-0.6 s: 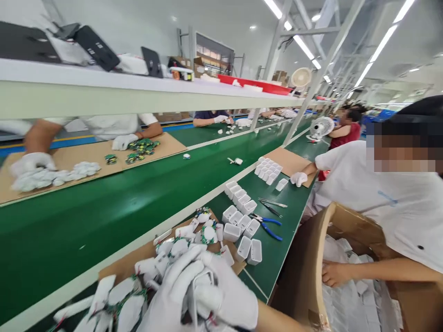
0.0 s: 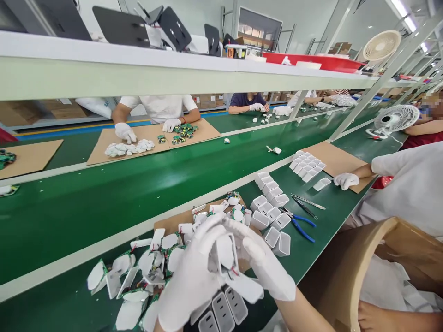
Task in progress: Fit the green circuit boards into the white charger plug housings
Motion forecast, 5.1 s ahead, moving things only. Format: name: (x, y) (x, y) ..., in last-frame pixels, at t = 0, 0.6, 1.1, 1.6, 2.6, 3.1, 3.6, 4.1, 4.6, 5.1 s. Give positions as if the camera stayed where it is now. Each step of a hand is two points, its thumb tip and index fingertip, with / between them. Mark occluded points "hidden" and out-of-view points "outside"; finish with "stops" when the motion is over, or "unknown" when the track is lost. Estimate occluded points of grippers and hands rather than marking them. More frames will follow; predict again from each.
white charger plug housing: (225, 255) (212, 254) (215, 253) (212, 253) (213, 253) (212, 255) (215, 248) (216, 247) (214, 248) (216, 245)
padded circuit board with wired white cover: (226, 252) (212, 251) (217, 249) (215, 250) (217, 251) (215, 252) (217, 247) stops
left hand: (223, 258)/(227, 229) (205, 259)/(210, 224) (212, 253)/(219, 227) (205, 250)/(214, 230) (208, 253)/(220, 232) (214, 254)/(218, 228) (215, 251)/(221, 225) stops
right hand: (242, 238)/(224, 222) (228, 229)/(216, 216) (218, 232)/(212, 216) (228, 254)/(224, 260) (222, 260)/(214, 208) (211, 251)/(211, 213) (213, 235)/(209, 213) (214, 232)/(205, 214) (221, 225)/(208, 213) (211, 237)/(204, 214)

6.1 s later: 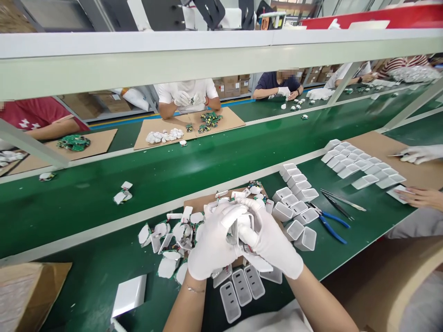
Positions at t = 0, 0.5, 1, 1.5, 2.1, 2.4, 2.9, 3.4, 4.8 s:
white charger plug housing: (242, 230) (241, 230) (242, 232) (242, 232) (240, 223) (240, 226) (246, 227) (248, 227) (305, 224)
padded circuit board with wired white cover: (244, 228) (242, 228) (244, 230) (245, 232) (248, 224) (250, 227) (258, 227) (258, 227) (332, 229)
left hand: (243, 234)/(249, 211) (242, 237)/(249, 211) (250, 240)/(252, 213) (244, 239)/(252, 214) (242, 234)/(252, 209) (243, 232)/(252, 211) (254, 234)/(259, 208) (260, 238)/(260, 207) (301, 216)/(328, 206)
right hand: (237, 223)/(235, 200) (236, 234)/(233, 197) (239, 235)/(235, 199) (243, 222)/(233, 200) (252, 213)/(238, 196) (247, 219)/(235, 200) (256, 223)/(246, 198) unknown

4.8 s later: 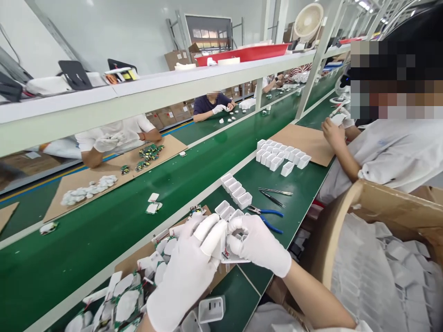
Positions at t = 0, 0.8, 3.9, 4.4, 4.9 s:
white charger plug housing: (227, 242) (227, 251) (129, 201) stops
white charger plug housing: hidden hidden hidden (109, 281) (156, 266)
padded circuit board with wired white cover: hidden hidden (187, 213) (197, 219) (180, 246)
left hand: (205, 243)/(225, 223) (218, 249)/(234, 237) unknown
right hand: (232, 241)/(227, 246) (231, 266)/(203, 227) (189, 226)/(181, 205) (194, 220)/(191, 216) (186, 228)/(185, 217)

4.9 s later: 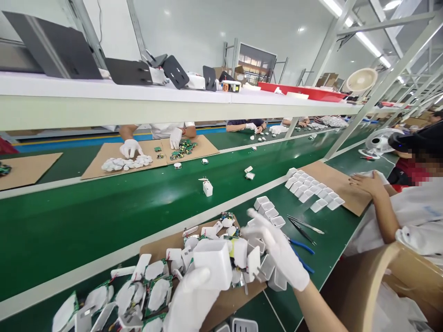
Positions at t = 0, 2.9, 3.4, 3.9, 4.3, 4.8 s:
white charger plug housing: (212, 264) (223, 303) (224, 310) (226, 313) (233, 296) (236, 286)
padded circuit board with wired white cover: (239, 251) (248, 304) (251, 309) (251, 302) (251, 297) (243, 283)
left hand: (204, 263)/(227, 266) outside/(226, 264) outside/(228, 267) outside/(231, 269) (254, 316)/(236, 263) (255, 300)/(242, 259)
right hand: (252, 235)/(240, 223) (266, 315)/(249, 275) (268, 317)/(251, 277) unknown

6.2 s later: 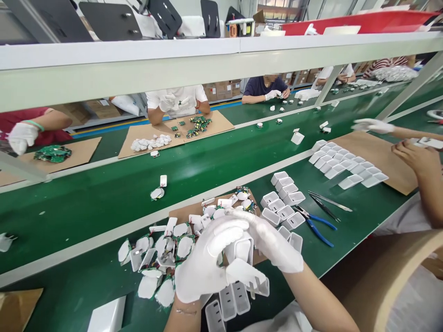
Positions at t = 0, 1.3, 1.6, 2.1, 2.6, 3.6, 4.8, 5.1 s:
left hand: (251, 265)/(247, 231) (252, 268)/(246, 233) (254, 270)/(245, 229) (255, 261)/(249, 225) (256, 269)/(246, 226) (253, 274)/(242, 225) (240, 246)/(242, 226) (247, 253)/(242, 227)
right hand: (248, 237)/(225, 210) (231, 266)/(235, 206) (237, 256)/(234, 203) (247, 232)/(232, 207) (242, 240)/(233, 208) (242, 258)/(233, 208) (256, 240)/(251, 251) (250, 251)/(233, 216)

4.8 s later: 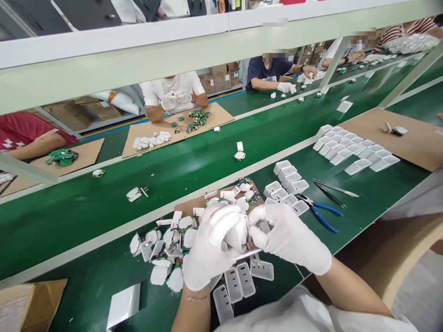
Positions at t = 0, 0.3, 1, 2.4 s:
left hand: (241, 235)/(241, 215) (248, 241)/(241, 216) (254, 253)/(238, 212) (249, 250)/(241, 217)
right hand: (257, 229)/(252, 239) (251, 240)/(233, 206) (240, 227)/(231, 194) (234, 231)/(225, 203)

